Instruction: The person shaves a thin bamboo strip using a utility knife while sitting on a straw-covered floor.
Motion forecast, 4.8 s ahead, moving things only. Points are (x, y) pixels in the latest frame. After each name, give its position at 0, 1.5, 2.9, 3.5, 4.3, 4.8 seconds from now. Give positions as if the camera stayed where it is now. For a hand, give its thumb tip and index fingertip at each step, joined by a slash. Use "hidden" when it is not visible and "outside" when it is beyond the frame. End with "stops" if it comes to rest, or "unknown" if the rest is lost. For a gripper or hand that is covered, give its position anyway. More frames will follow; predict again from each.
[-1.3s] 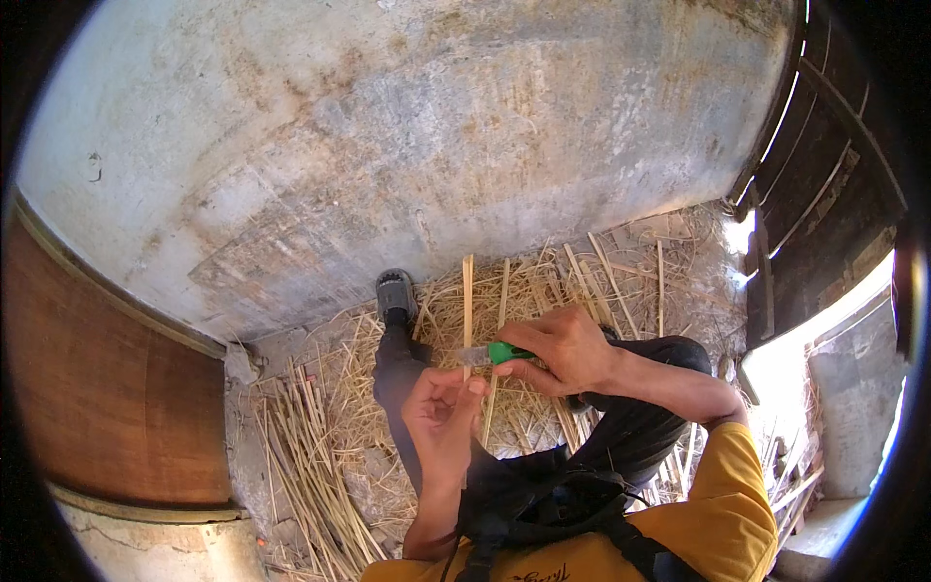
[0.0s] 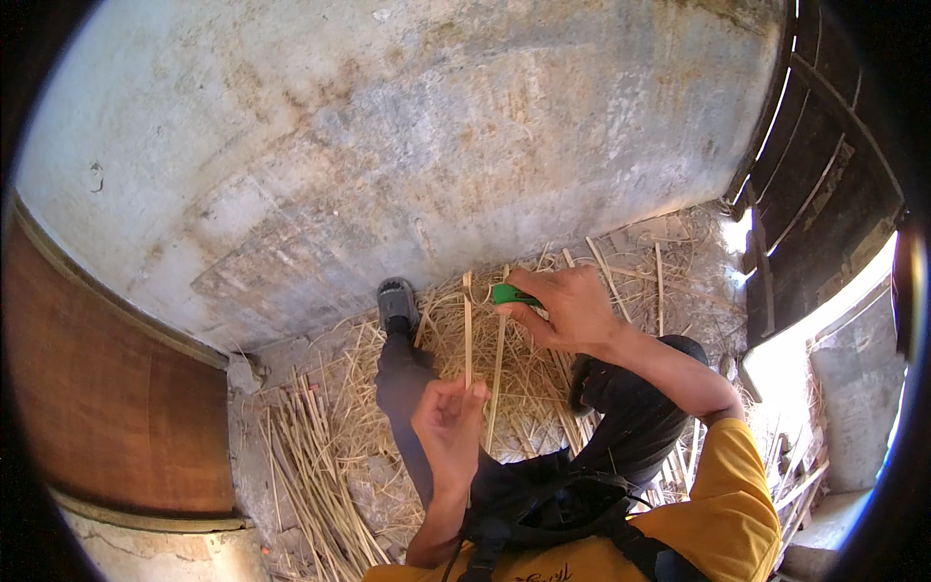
green utility knife: (509, 294) (509, 342) (505, 335) (558, 219) (525, 296) (499, 347)
right hand: (503, 313)/(513, 295) (507, 360)/(500, 330) (503, 354)/(497, 324) (545, 227)/(548, 218) (517, 309)/(514, 288) (502, 366)/(502, 339)

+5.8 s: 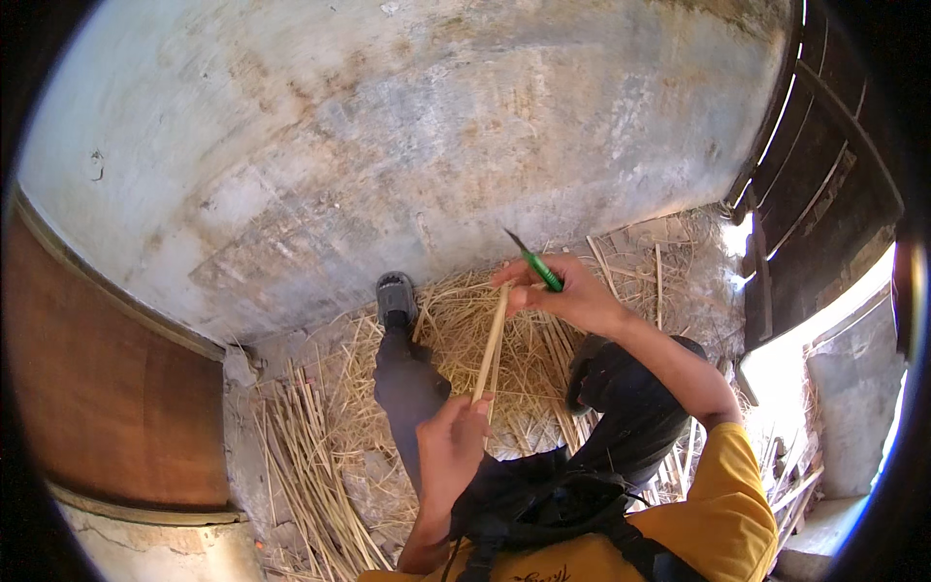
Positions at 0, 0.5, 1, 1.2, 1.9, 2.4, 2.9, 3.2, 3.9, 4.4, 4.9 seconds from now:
green utility knife: (541, 269) (555, 261) (508, 337) (507, 343) (505, 340) (581, 194) (545, 283) (544, 278) (505, 326) (499, 345) (500, 346)
thin bamboo strip: (487, 359) (499, 349) (481, 331) (481, 333) (479, 332) (508, 381) (486, 376) (464, 367) (464, 345) (468, 329) (468, 326)
left hand: (482, 403)/(487, 397) (488, 390)/(492, 379) (474, 379)/(482, 369) (476, 379)/(475, 369) (479, 385)/(471, 372) (496, 422)/(489, 417) (486, 400)/(473, 389) (462, 380)/(451, 370) (455, 371)/(452, 362) (464, 371)/(461, 356) (466, 372)/(459, 363)
right hand: (510, 294)/(500, 291) (522, 284)/(510, 284) (507, 355)/(500, 324) (508, 361)/(503, 332) (507, 359)/(507, 329) (574, 198)/(578, 203) (514, 319)/(508, 313) (519, 314)/(510, 310) (504, 345)/(503, 314) (498, 362)/(500, 332) (501, 366)/(502, 335)

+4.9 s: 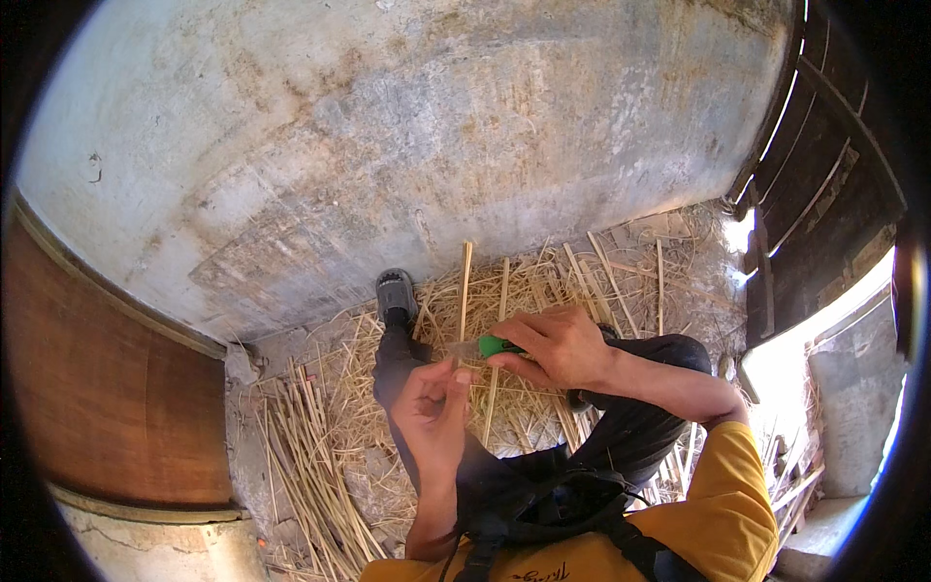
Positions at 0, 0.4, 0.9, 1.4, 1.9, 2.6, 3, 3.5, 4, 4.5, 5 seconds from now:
green utility knife: (495, 346) (495, 340) (497, 310) (532, 260) (515, 283) (529, 310) (528, 304) (532, 298) (536, 289) (545, 274) (545, 277)
thin bamboo strip: (463, 326) (463, 329) (459, 346) (469, 371) (321, 306) (342, 305) (320, 319) (323, 302) (441, 235) (492, 227) (488, 230)
left hand: (461, 372)/(454, 363) (464, 375)/(457, 368) (457, 385)/(452, 377) (453, 398)/(451, 389) (431, 388)/(394, 365) (412, 319)/(412, 307) (409, 321)/(408, 313) (400, 326)/(403, 312) (480, 356)/(500, 334) (510, 383)/(523, 361) (504, 382)/(514, 377)
right hand: (496, 366)/(497, 334) (497, 358)/(497, 328) (500, 322)/(502, 298) (508, 262)/(500, 261) (486, 297)/(484, 300) (498, 344)/(484, 331) (489, 348)/(484, 325) (502, 330)/(494, 323) (501, 318)/(484, 283) (503, 308)/(502, 280) (502, 309)/(499, 278)

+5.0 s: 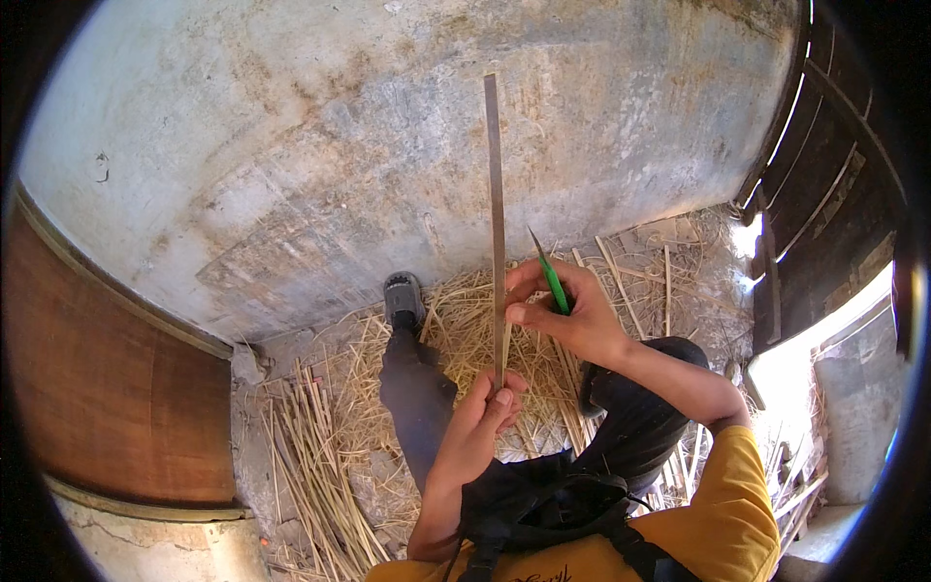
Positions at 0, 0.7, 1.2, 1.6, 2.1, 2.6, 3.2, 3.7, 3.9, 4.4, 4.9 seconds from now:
green utility knife: (554, 284) (518, 339) (509, 348) (505, 342) (526, 271) (522, 247) (533, 234) (563, 244) (572, 241) (507, 330) (492, 352)
thin bamboo strip: (498, 236) (492, 234) (488, 240) (485, 244) (490, 280) (485, 313) (471, 313) (516, 285) (518, 279) (467, 250) (462, 246)
left hand: (511, 388)/(521, 383) (486, 373)/(504, 388) (485, 381)/(498, 401) (483, 380)/(502, 383) (485, 400)/(491, 421) (470, 428)/(478, 449) (456, 429)/(466, 455) (489, 403)/(495, 401) (488, 394)/(498, 393) (474, 384)/(488, 377) (474, 378)/(479, 382)
right hand: (510, 315)/(508, 285) (518, 361)/(516, 324) (512, 372)/(512, 335) (508, 363)/(509, 330) (524, 282)/(533, 264) (521, 253)/(531, 244) (504, 242)/(495, 239) (518, 264)/(522, 251) (526, 261)/(533, 245) (502, 351)/(506, 321) (498, 373)/(497, 340)

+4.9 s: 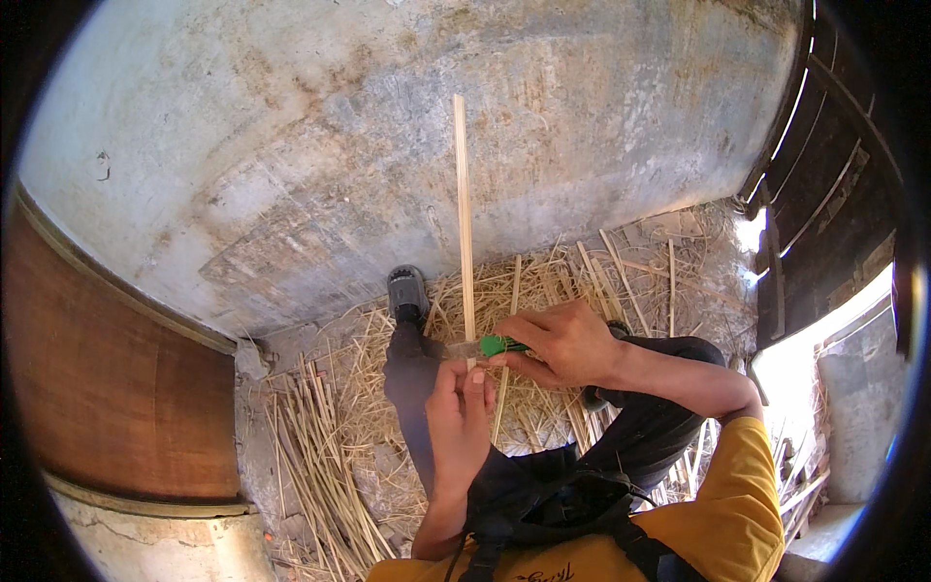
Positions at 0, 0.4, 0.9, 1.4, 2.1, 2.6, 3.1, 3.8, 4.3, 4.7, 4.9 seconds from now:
green utility knife: (496, 345) (499, 337) (499, 328) (534, 243) (548, 239) (525, 251) (551, 237) (552, 235) (510, 323) (519, 313) (517, 313)
thin bamboo strip: (465, 239) (469, 242) (471, 251) (486, 285) (504, 297) (489, 299) (482, 291) (502, 276) (464, 252) (477, 245) (471, 254)
left hand: (478, 371)/(483, 375) (475, 372)/(477, 374) (470, 375)/(473, 370) (472, 398)/(474, 393) (493, 405)/(506, 404) (483, 404)/(495, 406) (470, 399)/(487, 403) (490, 405)/(505, 408) (483, 393)/(500, 401) (485, 391)/(510, 386) (486, 395)/(511, 385)
right hand: (502, 366)/(501, 333) (503, 356)/(505, 327) (503, 342)/(502, 318) (525, 251)/(530, 243) (517, 251)/(506, 243) (522, 263)/(534, 239) (529, 253)/(522, 246) (529, 250)/(522, 226) (492, 357)/(494, 320) (492, 350)/(498, 327) (491, 348)/(497, 327)

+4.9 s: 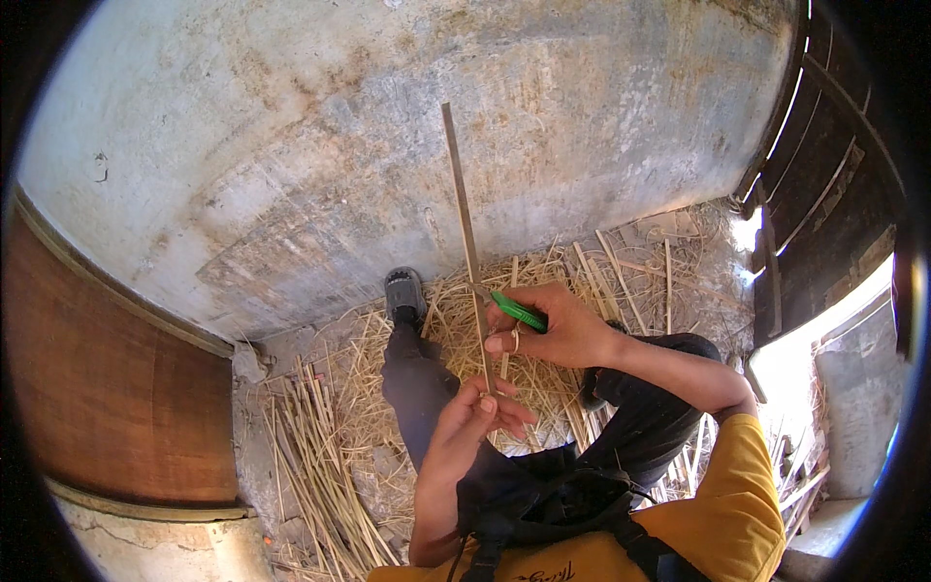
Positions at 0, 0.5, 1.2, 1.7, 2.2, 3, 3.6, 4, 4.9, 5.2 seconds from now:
green utility knife: (516, 311) (517, 314) (505, 329) (489, 356) (487, 355) (487, 349) (494, 311) (545, 247) (536, 320) (517, 346)
thin bamboo strip: (470, 253) (460, 257) (438, 247) (408, 243) (411, 243) (423, 245) (444, 257) (455, 278) (445, 254) (442, 254)
left hand: (487, 394)/(510, 384) (498, 402)/(507, 380) (489, 382)/(493, 371) (478, 379)/(483, 384) (477, 381)/(482, 386) (473, 380)/(479, 383) (484, 390)/(489, 392) (499, 408)/(504, 409) (475, 373)/(495, 369) (481, 379)/(485, 370)
right hand: (491, 347)/(496, 326) (490, 349)/(491, 324) (497, 355)/(488, 317) (496, 376)/(491, 345) (491, 373)/(492, 344) (492, 367)/(491, 339) (501, 329)/(505, 308) (533, 253)/(531, 255) (529, 334)/(522, 314) (521, 365)/(510, 344)

